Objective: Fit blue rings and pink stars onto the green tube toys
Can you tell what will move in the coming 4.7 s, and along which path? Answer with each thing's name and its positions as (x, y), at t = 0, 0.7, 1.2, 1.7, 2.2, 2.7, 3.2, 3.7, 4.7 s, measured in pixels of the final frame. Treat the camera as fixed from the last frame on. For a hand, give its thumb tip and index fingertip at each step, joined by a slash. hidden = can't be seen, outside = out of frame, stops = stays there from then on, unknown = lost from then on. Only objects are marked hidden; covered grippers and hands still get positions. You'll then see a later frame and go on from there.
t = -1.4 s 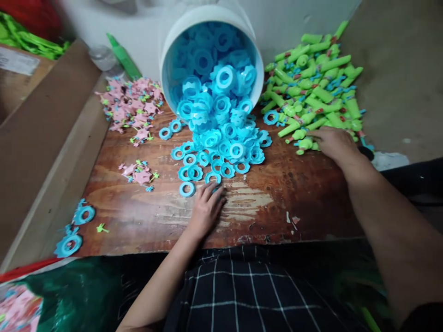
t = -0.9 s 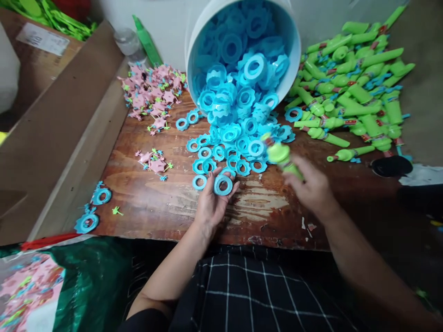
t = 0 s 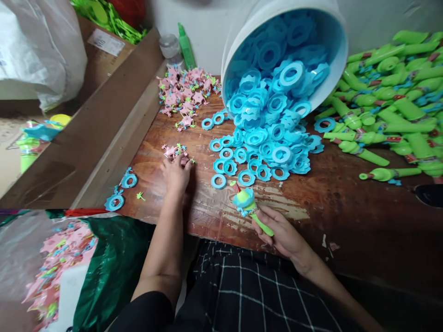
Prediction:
green tube toy: (253, 212) (269, 201) (276, 221) (274, 219) (251, 205) (280, 185) stops
green tube toy: (389, 173) (389, 173) (389, 173) (389, 173) (389, 173) (376, 175) (364, 168) (245, 204) (269, 210)
blue plastic ring: (244, 199) (264, 199) (264, 214) (261, 212) (246, 202) (266, 184) stops
blue plastic ring: (219, 181) (219, 181) (219, 181) (219, 181) (219, 181) (219, 181) (216, 190) (235, 193) (259, 204)
pink plastic star: (179, 157) (228, 189) (245, 199) (245, 199) (242, 196) (246, 182) stops
pink plastic star: hidden (177, 164) (177, 164) (177, 164) (177, 164) (177, 164) (177, 164) (177, 164) (233, 197)
left hand: (195, 157)/(185, 156) (230, 190)/(220, 171) (245, 203)/(249, 187) (245, 204)/(249, 188) (243, 203)/(249, 187) (229, 187)/(225, 177) (221, 189)/(218, 186) (232, 179)/(230, 174) (239, 201)/(239, 189)
right hand: (254, 212)/(251, 221) (274, 212)/(268, 202) (275, 223)/(270, 209) (272, 222)/(268, 210) (259, 210)/(263, 211) (354, 176)/(354, 165) (353, 179)/(346, 168) (241, 212)/(242, 197) (270, 216)/(267, 202)

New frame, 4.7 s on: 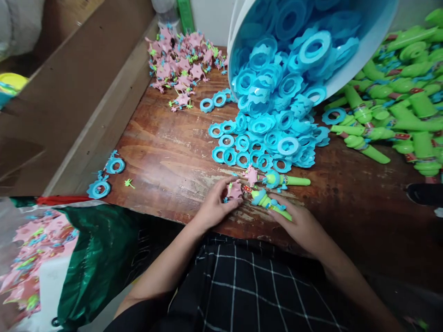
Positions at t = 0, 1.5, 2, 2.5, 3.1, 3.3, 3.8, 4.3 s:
green tube toy: (270, 204) (255, 194) (276, 192) stops
green tube toy: (367, 149) (367, 149) (365, 147) (338, 166) (259, 207) (232, 208) (243, 190) (264, 205)
blue plastic ring: (260, 197) (244, 189) (261, 192) stops
blue plastic ring: hidden (230, 156) (226, 154) (221, 151) (251, 189) (223, 204) (237, 185) (254, 199)
pink plastic star: hidden hidden hidden hidden hidden (181, 98) (179, 121) (230, 186)
pink plastic star: hidden hidden hidden hidden hidden hidden (185, 116) (173, 118)
left hand: (240, 194)/(239, 181) (237, 193)/(239, 174) (240, 164)/(242, 146) (228, 151)/(223, 130) (241, 162)/(245, 141) (204, 106)/(196, 91) (190, 117)/(180, 112) (232, 189)/(233, 175)
right hand: (270, 209)/(266, 195) (260, 197)/(259, 195) (354, 152)/(356, 146) (326, 173)/(332, 161) (254, 201)/(243, 204) (231, 212)/(228, 202) (241, 196)/(239, 183) (261, 209)/(258, 197)

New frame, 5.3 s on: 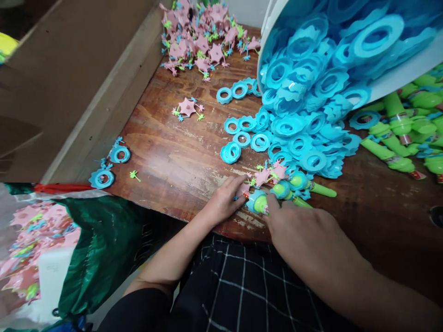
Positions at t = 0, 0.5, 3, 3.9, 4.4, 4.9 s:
green tube toy: (294, 196) (304, 193) hidden hidden hidden hidden
green tube toy: (262, 204) (310, 207) hidden hidden hidden hidden
green tube toy: hidden hidden hidden (341, 212) (269, 205) (264, 210)
blue plastic ring: (282, 189) (292, 187) hidden hidden hidden hidden
blue plastic ring: (257, 202) (286, 195) hidden hidden hidden hidden
blue plastic ring: hidden hidden (282, 179) (266, 181) (264, 191) (257, 194)
pink plastic star: (243, 191) (262, 180) hidden hidden hidden hidden
pink plastic star: (187, 108) (187, 108) (187, 108) (187, 108) (187, 108) (186, 121)
left hand: (243, 194)/(248, 177) (245, 184)/(241, 161) (292, 185)/(294, 167) (259, 165)/(268, 168) (271, 185)/(258, 151) (190, 128)/(190, 114)
right hand: (277, 214)/(266, 200) (304, 204)/(305, 187) outside (327, 218)/(369, 211) (275, 203)/(262, 195) (266, 212)/(259, 192)

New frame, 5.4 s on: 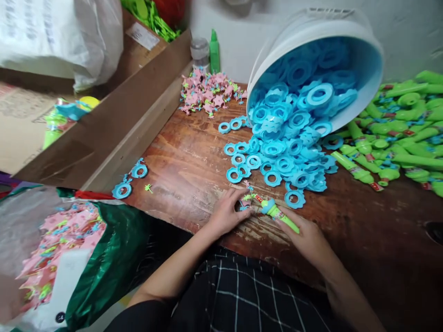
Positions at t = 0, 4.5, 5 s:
green tube toy: (278, 215) hidden (318, 231)
blue plastic ring: (269, 207) hidden (306, 216)
pink plastic star: (245, 196) (286, 200) (286, 200)
pile of pink stars: (209, 92) (193, 137) (169, 151)
left hand: (252, 210)/(250, 191) (214, 123)/(213, 122) (212, 155)/(214, 143)

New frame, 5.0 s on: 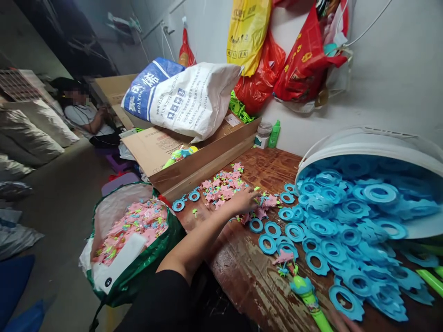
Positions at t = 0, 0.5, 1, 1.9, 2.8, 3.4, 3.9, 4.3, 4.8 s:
green tube toy: hidden hidden outside outside (310, 303) (297, 302) (310, 321) outside outside
blue plastic ring: hidden hidden hidden (293, 251) (289, 252) (283, 283) (296, 301) (299, 309) (307, 321)
pink plastic star: hidden hidden hidden hidden hidden (259, 200) (271, 262) (275, 269) (282, 282)
left hand: (256, 205)/(260, 196) (246, 207)/(247, 194) (300, 269)/(305, 255) (299, 279)/(300, 270) (291, 239)/(287, 242) (268, 210)/(274, 204) (269, 260)/(281, 269) (273, 272)/(281, 253) (281, 285)/(291, 278)

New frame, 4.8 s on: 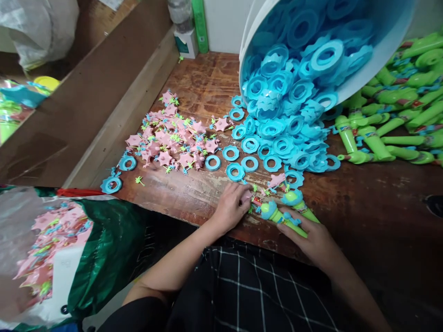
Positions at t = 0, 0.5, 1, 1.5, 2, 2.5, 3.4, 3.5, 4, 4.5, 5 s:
green tube toy: (282, 219) (279, 215) (276, 212) (254, 196) (292, 226) stops
green tube toy: hidden hidden hidden hidden hidden (399, 149) (258, 222) (254, 224) (263, 215) (269, 217) (275, 214)
blue plastic ring: (269, 210) (266, 207) (264, 205) (249, 194) (277, 213) stops
blue plastic ring: (235, 172) (235, 172) (235, 172) (235, 172) (239, 172) (227, 167) (248, 202) (242, 206) (252, 202) (259, 210) (263, 207)
pink plastic star: (246, 196) (247, 195) (246, 194) (242, 189) (259, 192) stops
pink plastic star: hidden hidden hidden hidden hidden hidden hidden (202, 161) (208, 166) (239, 196) (241, 196)
left hand: (247, 198)/(253, 189) (247, 200)/(255, 188) (249, 199)/(256, 188) (249, 200)/(255, 186) (250, 179)/(251, 162) (231, 165)/(228, 149) (239, 193)/(242, 171) (218, 176)/(220, 159) (212, 169)/(205, 158) (240, 196)/(245, 184) (239, 196)/(242, 182)
right hand: (279, 222)/(276, 209) (277, 222)/(274, 209) (277, 220)/(274, 208) (272, 214)/(268, 202) (348, 170)/(345, 158) (375, 152)/(381, 133) (256, 210)/(250, 219) (251, 213)/(249, 221) (259, 211)/(253, 208) (267, 220)/(265, 210) (270, 217)/(269, 206)

